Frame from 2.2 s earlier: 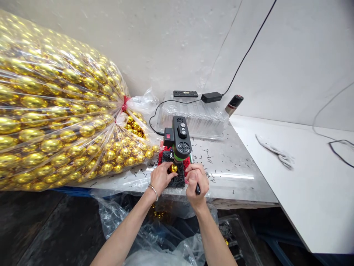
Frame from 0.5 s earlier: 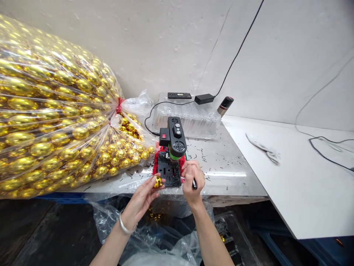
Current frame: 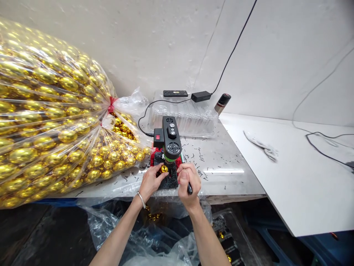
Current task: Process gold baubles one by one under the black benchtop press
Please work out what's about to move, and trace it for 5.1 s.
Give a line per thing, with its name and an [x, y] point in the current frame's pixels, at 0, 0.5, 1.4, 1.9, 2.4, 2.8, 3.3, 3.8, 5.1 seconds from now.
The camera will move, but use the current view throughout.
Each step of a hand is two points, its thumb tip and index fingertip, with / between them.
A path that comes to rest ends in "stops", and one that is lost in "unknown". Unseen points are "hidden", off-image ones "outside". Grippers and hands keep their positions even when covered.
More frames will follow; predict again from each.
gold bauble: [164, 169] [167, 170] [163, 204] hidden hidden hidden hidden hidden hidden
gold bauble: hidden hidden hidden hidden hidden [128, 145] [155, 168] [166, 170] [164, 204]
gold bauble: hidden hidden hidden hidden hidden [113, 157] [147, 183] hidden hidden
left hand: [166, 171]/[165, 164] [169, 173]/[167, 165] [171, 210]/[165, 192] unknown

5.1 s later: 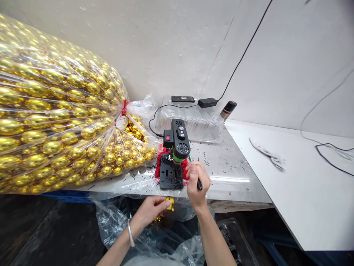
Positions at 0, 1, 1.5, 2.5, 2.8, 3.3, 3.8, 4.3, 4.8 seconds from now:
gold bauble: hidden [168, 168] [174, 169] [167, 192] [165, 215] hidden hidden hidden hidden
gold bauble: hidden hidden hidden hidden hidden hidden hidden [153, 173] [151, 184]
left hand: [173, 200]/[170, 206] [172, 169]/[169, 167] [174, 172]/[173, 167] [173, 200]/[171, 186] [147, 143]/[149, 142] [142, 135]/[142, 130] unknown
right hand: [194, 169]/[188, 179] [190, 173]/[186, 182] [189, 175]/[185, 182] [194, 168]/[188, 178] [193, 170]/[187, 180] [193, 172]/[186, 182] stops

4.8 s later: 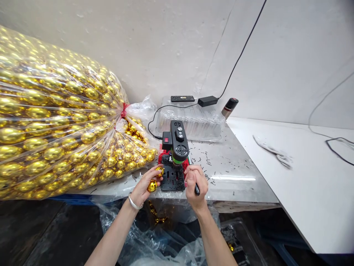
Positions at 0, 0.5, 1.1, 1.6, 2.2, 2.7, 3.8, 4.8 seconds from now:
black press lever handle: [196, 189] [197, 190] [192, 193] [189, 192] [199, 187] [198, 188] [197, 189] [192, 193]
gold bauble: [159, 171] [170, 171] [174, 172] [174, 172] [172, 206] [163, 207] hidden hidden
gold bauble: [152, 186] hidden hidden hidden [157, 224] [156, 229] [169, 170] [174, 171]
left hand: [163, 171]/[163, 166] [173, 175]/[171, 168] [177, 174]/[174, 171] [177, 174]/[175, 170] [173, 198]/[172, 210] [165, 215]/[167, 215] [171, 171]/[170, 165] [177, 176]/[175, 168]
right hand: [191, 175]/[188, 185] [190, 174]/[186, 184] [189, 180]/[183, 185] [187, 182]/[181, 185] [193, 171]/[187, 181] [192, 173]/[186, 182] [191, 175]/[186, 184] [189, 180]/[183, 184]

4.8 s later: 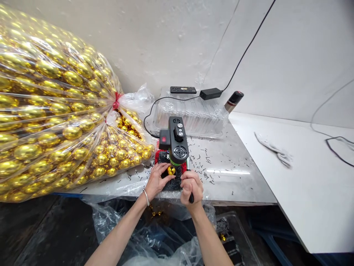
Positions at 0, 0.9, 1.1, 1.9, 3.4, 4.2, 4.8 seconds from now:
black press lever handle: [191, 197] [203, 190] [199, 193] [197, 194] [203, 190] [200, 193] [190, 197]
gold bauble: [171, 170] [164, 184] [164, 224] hidden hidden hidden hidden
gold bauble: hidden hidden hidden hidden [161, 169] [171, 170] [171, 170]
left hand: [174, 174]/[172, 166] [170, 189]/[166, 176] [162, 188]/[160, 174] [138, 130]/[139, 126] [160, 167]/[162, 161] [174, 173]/[171, 166] [175, 173]/[172, 168]
right hand: [188, 183]/[181, 187] [195, 172]/[189, 185] [193, 174]/[187, 187] [191, 177]/[186, 188] [194, 171]/[189, 184] [193, 175]/[188, 186] [188, 184]/[181, 187]

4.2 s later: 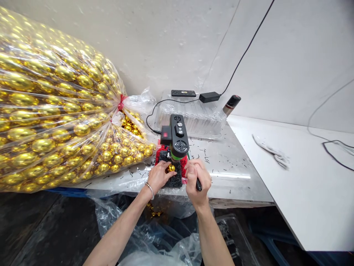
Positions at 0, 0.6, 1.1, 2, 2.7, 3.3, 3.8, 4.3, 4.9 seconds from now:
black press lever handle: [198, 185] [189, 190] [188, 191] [197, 185] [196, 187] [189, 190] [185, 189] [197, 186] [195, 186]
gold bauble: hidden hidden hidden [161, 181] [169, 168] [171, 169] [171, 169] [168, 196] hidden
left hand: [174, 171]/[171, 165] [175, 171]/[172, 167] [176, 170]/[172, 166] [162, 181]/[162, 175] [172, 170]/[171, 164] [173, 172]/[171, 165] [174, 171]/[172, 165] [174, 200]/[168, 181] [143, 141]/[142, 136]
right hand: [191, 169]/[187, 179] [187, 179]/[180, 182] [186, 177]/[180, 183] [191, 168]/[186, 178] [190, 171]/[185, 180] [186, 178]/[180, 183] [184, 180]/[178, 184] [192, 170]/[186, 180] [190, 171]/[185, 179]

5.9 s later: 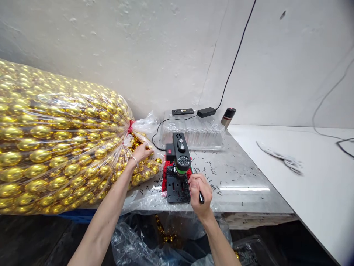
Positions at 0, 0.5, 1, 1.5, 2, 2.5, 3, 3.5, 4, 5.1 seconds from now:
black press lever handle: [201, 197] [201, 198] [202, 196] [199, 202] [193, 202] [203, 194] [202, 196] [201, 198] [202, 200] [198, 202]
gold bauble: hidden [166, 176] [177, 181] [179, 184] [179, 183] [180, 217] hidden hidden hidden hidden
gold bauble: hidden [157, 189] hidden hidden hidden hidden [168, 201] [175, 183] [175, 182] [179, 183]
left hand: [154, 150]/[152, 149] [164, 175]/[166, 171] [178, 184]/[177, 177] [180, 186]/[178, 178] [179, 186]/[177, 178] [182, 214]/[181, 216] [170, 197]/[172, 194] [180, 184]/[176, 178] [178, 184]/[176, 177] [181, 185]/[179, 179]
right hand: [194, 183]/[191, 193] [194, 183]/[191, 194] [195, 182]/[191, 190] [194, 188]/[189, 195] [192, 193]/[186, 196] [196, 178]/[193, 190] [196, 181]/[191, 192] [195, 183]/[191, 193] [194, 184]/[190, 193] [193, 190]/[189, 195]

